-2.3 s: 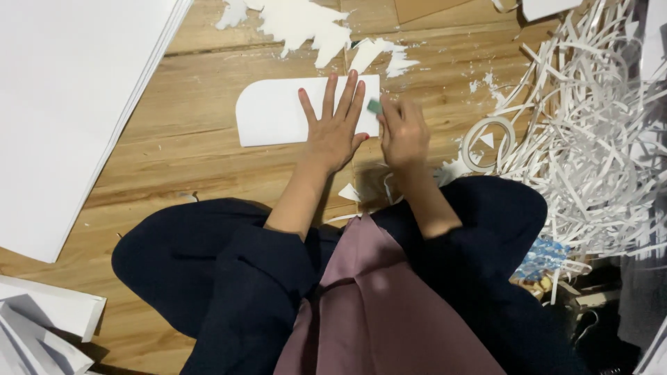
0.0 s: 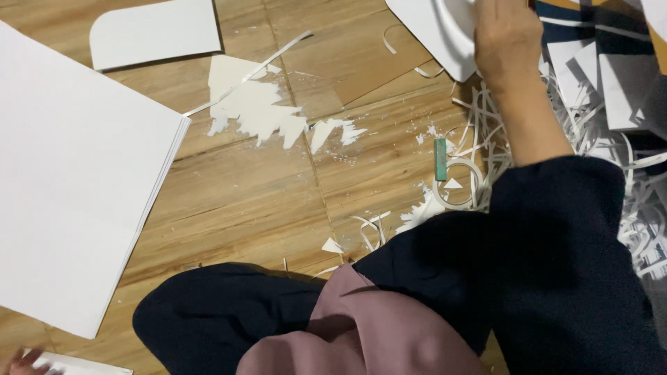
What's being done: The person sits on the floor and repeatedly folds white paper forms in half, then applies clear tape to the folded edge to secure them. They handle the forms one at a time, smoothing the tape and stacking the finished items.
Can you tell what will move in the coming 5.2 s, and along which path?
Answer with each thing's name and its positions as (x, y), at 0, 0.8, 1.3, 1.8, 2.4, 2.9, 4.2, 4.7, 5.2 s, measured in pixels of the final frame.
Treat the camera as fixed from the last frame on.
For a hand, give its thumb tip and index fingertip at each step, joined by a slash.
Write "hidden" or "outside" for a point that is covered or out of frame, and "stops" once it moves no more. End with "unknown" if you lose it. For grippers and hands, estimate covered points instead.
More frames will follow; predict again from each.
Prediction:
white paper forms with rounded corner: (456, 26) (313, 186) (296, 193) (363, 153) (371, 146) (377, 153) (323, 170) (320, 162) (318, 164)
stack of folded white paper forms: hidden hidden hidden outside outside (60, 336) (191, 83) stops
left hand: (28, 323)/(86, 291) (260, 204)/(256, 199) (259, 198)/(261, 195) outside outside outside (302, 195)/(302, 198) (317, 198)/(314, 168) (339, 214)/(325, 174)
right hand: (465, 50)/(463, 50) (372, 171)/(368, 168) (340, 199)/(340, 164) (392, 146)/(389, 150) (380, 164)/(388, 158) (378, 173)/(380, 168) (331, 196)/(330, 185) (337, 168)/(344, 165) (323, 216)/(325, 174)

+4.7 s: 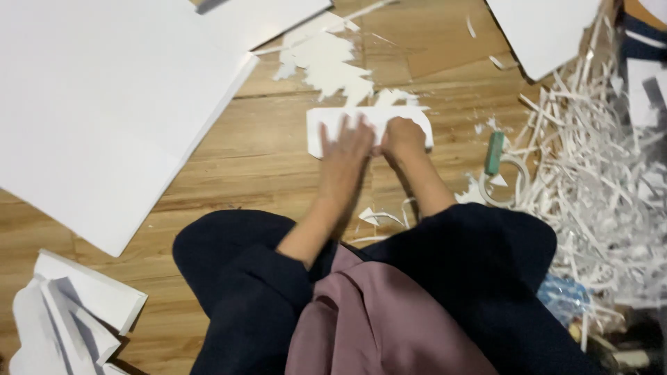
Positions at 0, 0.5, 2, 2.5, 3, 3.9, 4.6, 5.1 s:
green rectangular creasing tool: (494, 152) (494, 152) (494, 152) (494, 152) (494, 152) (382, 109) (379, 185) (454, 160)
white paper forms with rounded corner: (369, 130) (370, 130) (369, 131) (370, 136) (355, 116) (357, 110) (358, 114) (367, 114)
left hand: (360, 164)/(366, 133) (379, 184)/(373, 142) (355, 191)/(348, 144) (361, 166)/(364, 144) (374, 130)/(405, 95) (366, 159)/(365, 84) (372, 136)/(362, 86) (402, 139)/(351, 109)
right hand: (381, 141)/(389, 140) (364, 183)/(375, 141) (364, 182)/(378, 138) (391, 171)/(413, 132) (376, 156)/(380, 170) (382, 116)/(381, 106) (378, 187)/(382, 182) (453, 168)/(466, 161)

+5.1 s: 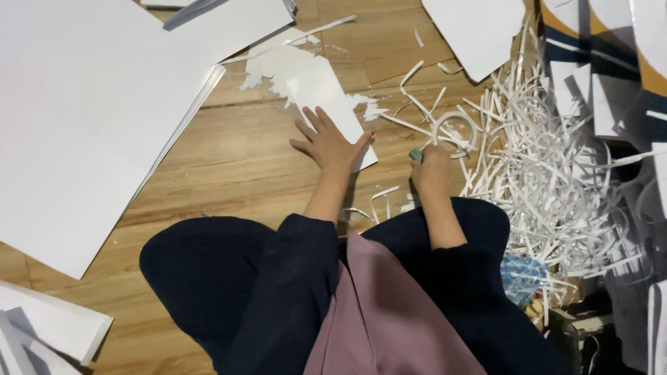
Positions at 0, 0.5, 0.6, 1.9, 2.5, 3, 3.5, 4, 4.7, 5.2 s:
green rectangular creasing tool: (416, 156) (475, 173) (475, 173) (475, 173) (475, 173) (477, 179) (354, 163) (343, 175) (423, 192) (423, 192)
white paper forms with rounded corner: (331, 115) (320, 141) (297, 123) (312, 112) (280, 150) (282, 160) (284, 162) (284, 165) outside outside
left hand: (366, 136)/(316, 111) (317, 136)/(318, 143) (312, 124)/(342, 106) (316, 165)/(307, 161) (341, 155)/(346, 133) (340, 164)/(336, 134) (338, 170)/(324, 134) (337, 180)/(322, 133) outside (227, 57)/(206, 37)
right hand: (416, 163)/(426, 156) (360, 146)/(364, 133) (347, 145)/(356, 151) (330, 166)/(337, 157) (336, 156)/(337, 160) (475, 168)/(491, 167) (366, 166)/(366, 156) (351, 179)/(353, 174) (463, 79)/(479, 63) (476, 61)/(488, 40)

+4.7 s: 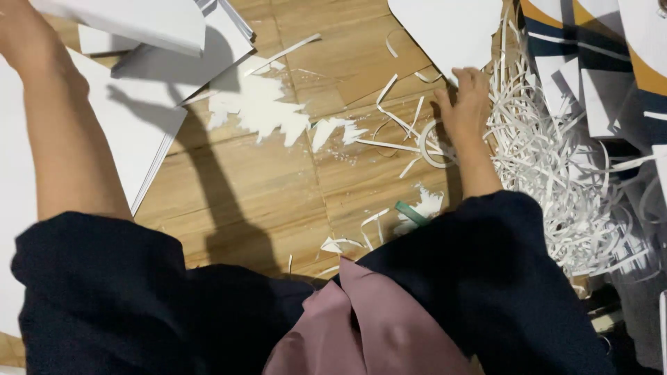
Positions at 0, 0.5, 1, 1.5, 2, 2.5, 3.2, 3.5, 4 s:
white paper forms with rounded corner: (125, 19) (141, 32) stops
white paper forms with rounded corner: (448, 29) (445, 26) (304, 161) (304, 195) (283, 203) (299, 181) (301, 168) (302, 180) (298, 173)
left hand: outside/(18, 7) (177, 106)/(152, 85) (215, 141)/(257, 152) (257, 212)/(253, 201) (254, 176)/(265, 160) (294, 209)/(294, 212) (278, 199)/(277, 192) (340, 223)/(314, 187) (340, 227)/(312, 185)
right hand: (439, 91)/(453, 73) (450, 68)/(461, 44) (373, 177)/(362, 158) (351, 187)/(353, 175) (327, 196)/(323, 188) (313, 203)/(322, 202) (311, 186)/(317, 181) (320, 185)/(319, 183) (312, 216)/(309, 165)

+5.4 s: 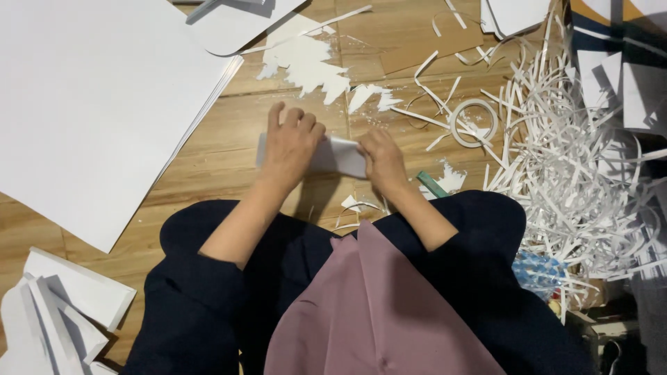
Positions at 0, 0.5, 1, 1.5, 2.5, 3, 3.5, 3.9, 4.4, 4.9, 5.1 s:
green rectangular creasing tool: (432, 185) (432, 185) (398, 168) (321, 98) (409, 162) stops
white paper forms with rounded corner: (318, 154) (317, 150) (314, 154) (315, 143) (293, 133) (300, 119) (316, 124) (322, 120) (311, 117) stops
left hand: (323, 141)/(320, 126) (345, 155)/(335, 123) (343, 173)/(320, 116) (341, 173)/(309, 108) (313, 129)/(311, 119) (283, 118)/(281, 117) (287, 130)/(271, 123) (332, 186)/(332, 163) (326, 169)/(328, 156) (326, 174)/(320, 158) (322, 168)/(326, 165)
right hand: (356, 145)/(356, 146) (345, 167)/(351, 166) (395, 173)/(401, 161) (323, 106)/(318, 94) (419, 138)/(433, 137) (461, 125)/(464, 123) (386, 141)/(377, 137) (348, 172)/(348, 170) (345, 162)/(343, 144) (335, 136)/(336, 136) (337, 159)/(335, 153)

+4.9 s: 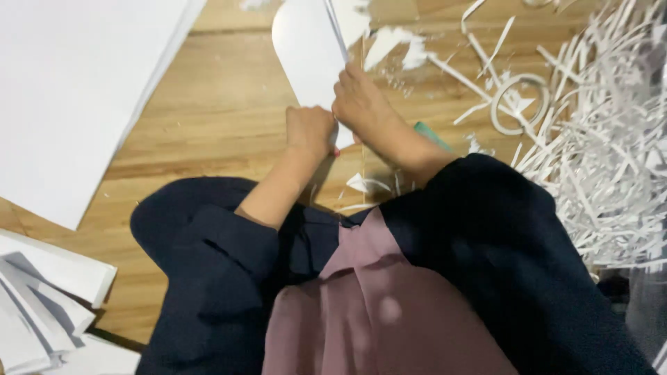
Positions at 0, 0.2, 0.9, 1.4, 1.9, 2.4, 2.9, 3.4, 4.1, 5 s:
roll of tape: (520, 104) (520, 104) (520, 104) (520, 104) (520, 104) (520, 104) (520, 104) (520, 104) (520, 104) (525, 83)
white paper forms with rounded corner: (316, 68) (319, 72) (315, 165) (323, 185) (301, 144) outside hidden hidden hidden hidden
single white paper form: hidden hidden hidden hidden (355, 110) (389, 84) (345, 112) (347, 96) (344, 83) (348, 81)
left hand: (331, 148)/(324, 127) (328, 144)/(332, 139) (341, 175)/(319, 135) (346, 200)/(300, 144) (317, 156)/(305, 131) outside (353, 130)/(361, 94) (343, 112)/(367, 85) (366, 153)/(378, 99) (356, 152)/(377, 100)
right hand: (346, 105)/(347, 105) (347, 134)/(345, 128) (342, 243)/(341, 218) (334, 240)/(331, 210) (410, 152)/(412, 149) (452, 102)/(448, 91) (440, 118)/(447, 103) (392, 136)/(392, 113) (376, 140)/(387, 127) (500, 112)/(517, 104)

